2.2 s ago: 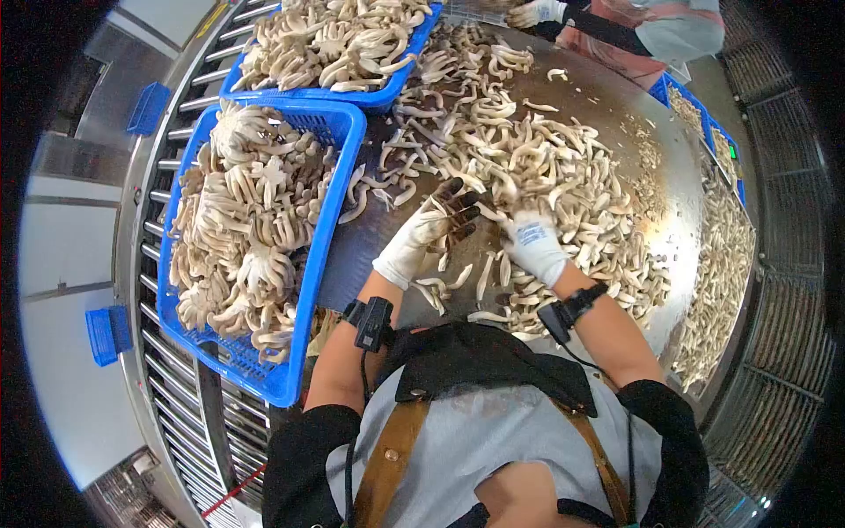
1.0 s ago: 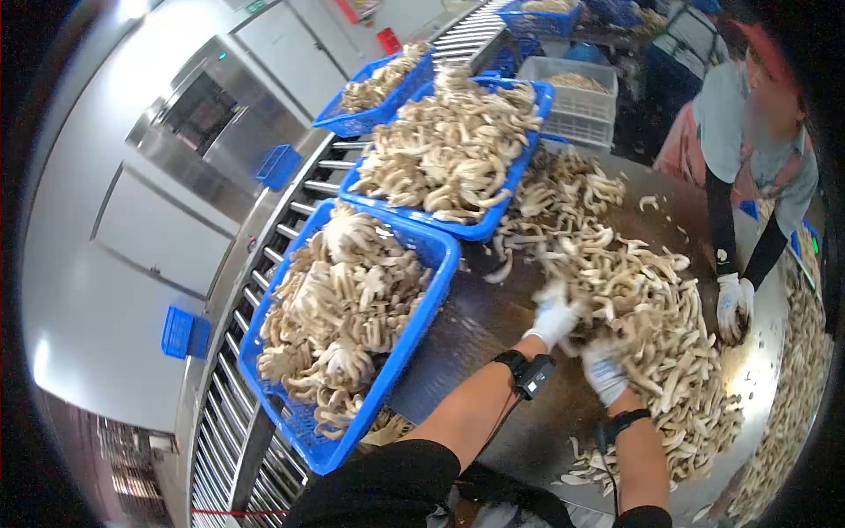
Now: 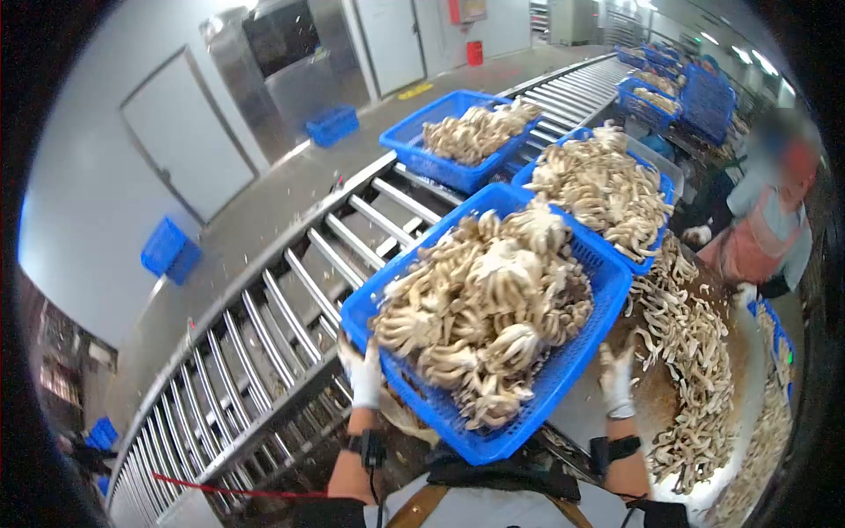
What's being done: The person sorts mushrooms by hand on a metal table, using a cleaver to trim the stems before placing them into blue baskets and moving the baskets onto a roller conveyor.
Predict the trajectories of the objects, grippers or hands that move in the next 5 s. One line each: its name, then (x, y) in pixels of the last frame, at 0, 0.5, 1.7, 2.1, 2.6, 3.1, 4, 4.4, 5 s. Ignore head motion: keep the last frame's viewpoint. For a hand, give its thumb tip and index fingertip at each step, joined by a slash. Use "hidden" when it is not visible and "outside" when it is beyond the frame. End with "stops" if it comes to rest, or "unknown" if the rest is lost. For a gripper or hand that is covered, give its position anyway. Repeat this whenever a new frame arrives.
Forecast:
blue plastic basket: (461, 140) (461, 140) (329, 247) (260, 342) (265, 395) (267, 337) (655, 328) (705, 329) (726, 375)
brown mushroom root clump: hidden hidden (314, 273) (314, 273) (328, 366) (396, 313) (695, 331) (744, 365) (745, 444)
beige mushroom cluster: hidden hidden (279, 270) (270, 393) (332, 441) (336, 421) (650, 379) (729, 396) (736, 433)
left hand: (373, 340)/(341, 331) (333, 295)/(332, 291) (272, 299)/(278, 296) (282, 454)/(288, 440) (204, 435)/(219, 437) (157, 345)/(173, 343) (546, 257)/(544, 268) (665, 244)/(657, 244) (680, 298)/(673, 306)
right hand: (605, 346)/(630, 331) (588, 360)/(607, 343) (342, 317)/(341, 310) (320, 334)/(317, 330) (303, 327)/(316, 338) (341, 234)/(328, 252) (717, 291)/(706, 301) (753, 327)/(743, 329) (767, 415)/(768, 413)

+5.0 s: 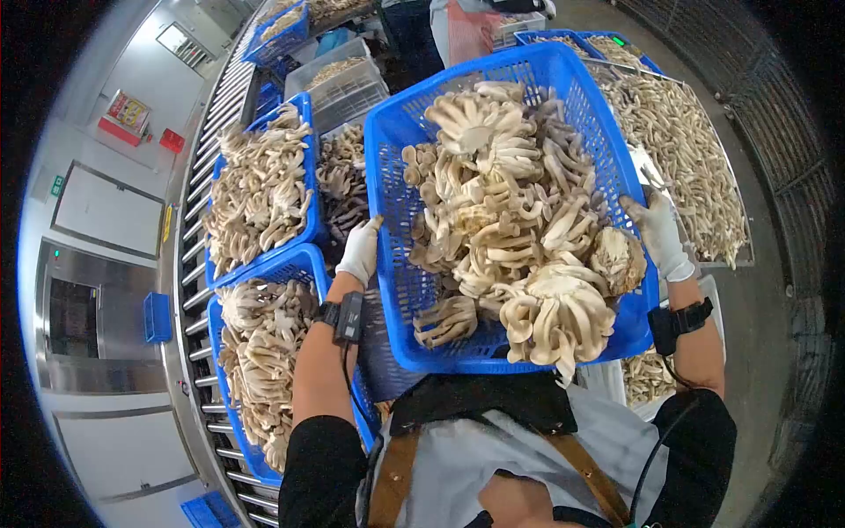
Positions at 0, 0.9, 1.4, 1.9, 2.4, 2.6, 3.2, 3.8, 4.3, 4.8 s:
blue plastic basket: (508, 218) (546, 226) (556, 230) (473, 282) (441, 324) (417, 345) (457, 266) (429, 143) (350, 205) (476, 151)
brown mushroom root clump: (618, 260) (612, 251) (607, 278) (359, 267) (337, 511) (328, 475) hidden hidden hidden hidden
beige mushroom cluster: (557, 314) (565, 310) (565, 310) hidden hidden hidden hidden (334, 282) (286, 328) (433, 287)
left hand: (380, 214)/(390, 217) (583, 231)/(576, 184) (582, 284)/(601, 238) (381, 296)/(339, 226) (340, 507)/(338, 510) (338, 476)/(337, 483) (417, 319)/(400, 309) (443, 256)/(440, 250) (403, 330)/(425, 317) (411, 304)/(441, 284)
right hand: (623, 197)/(624, 185) (615, 188)/(619, 196) (615, 184)/(611, 197) (572, 184)/(557, 176) (434, 289)/(429, 282) (410, 317)/(408, 312) (468, 250)/(460, 252) (483, 58)/(477, 26) (357, 236)/(355, 203) (518, 55)/(528, 20)

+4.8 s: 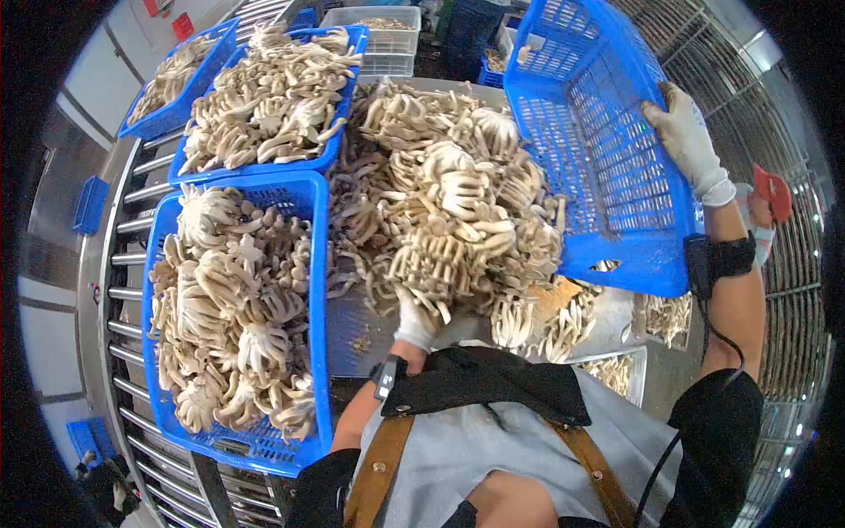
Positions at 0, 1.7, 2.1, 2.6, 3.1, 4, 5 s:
blue plastic basket: (605, 152) (202, 406) (334, 518) (276, 478) (218, 461) stops
left hand: (393, 280)/(426, 270) outside outside (278, 512)/(280, 507) (332, 460)/(333, 459) outside/(364, 526) outside

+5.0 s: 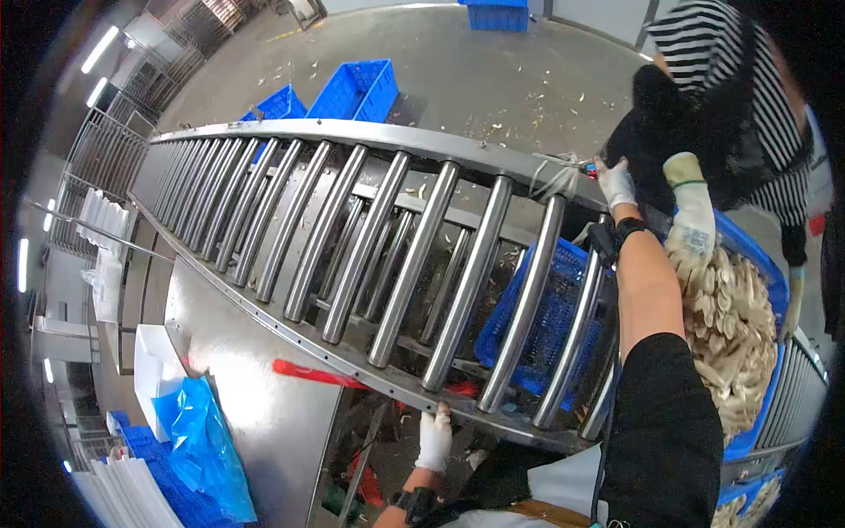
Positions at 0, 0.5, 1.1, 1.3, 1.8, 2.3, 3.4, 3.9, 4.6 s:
left hand: (442, 402)/(440, 403) (442, 403)/(442, 403) (428, 477)/(422, 464) (403, 509)/(399, 502) outside outside unknown
right hand: (588, 156)/(618, 156) (504, 154)/(539, 127) (494, 508)/(504, 481) outside outside outside unknown

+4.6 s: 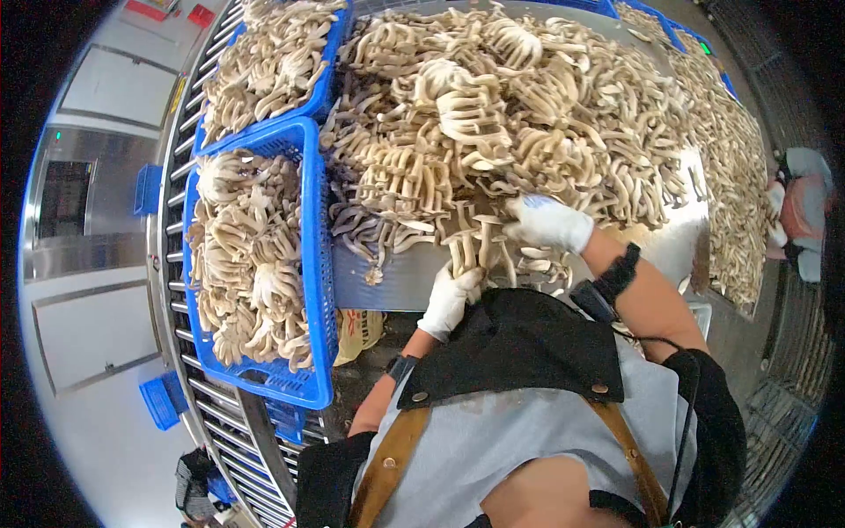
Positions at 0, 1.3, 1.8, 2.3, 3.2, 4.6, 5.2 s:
beige mushroom cluster: (469, 248) hidden (469, 256) (519, 255) hidden hidden hidden
large beige mushroom cluster: hidden hidden hidden (551, 162) (551, 162) (533, 196) (513, 187)
left hand: (482, 273)/(480, 263) (465, 290)/(461, 268) (472, 307)/(453, 271) (506, 275)/(510, 257) (475, 223)/(464, 211) (448, 305)/(436, 299) (441, 193)/(485, 178)
right hand: (506, 238)/(518, 227) (333, 480)/(325, 488) (456, 278)/(452, 252) (528, 266)/(522, 253) (541, 128)/(541, 106) (571, 181)/(565, 164) (551, 233)/(549, 166)

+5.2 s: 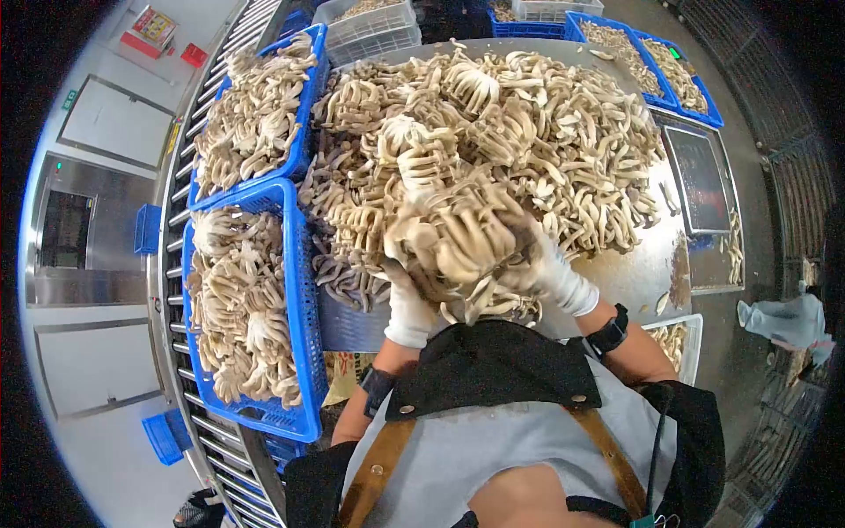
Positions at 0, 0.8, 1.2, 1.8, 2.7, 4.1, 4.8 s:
large beige mushroom cluster: (459, 238) (507, 147) (507, 154) (521, 205) (573, 182) (544, 177) (507, 195)
left hand: (391, 252)/(437, 231) (505, 187)/(489, 150) (495, 170)/(498, 156) (489, 197)/(485, 192) (563, 208)/(549, 190) (566, 183)/(556, 179) (514, 166)/(516, 172)
right hand: (492, 279)/(491, 215) (513, 193)/(506, 169) (526, 163)/(512, 157) (607, 171)/(621, 155) (592, 200)/(589, 180) (629, 165)/(630, 144) (531, 248)/(520, 219)

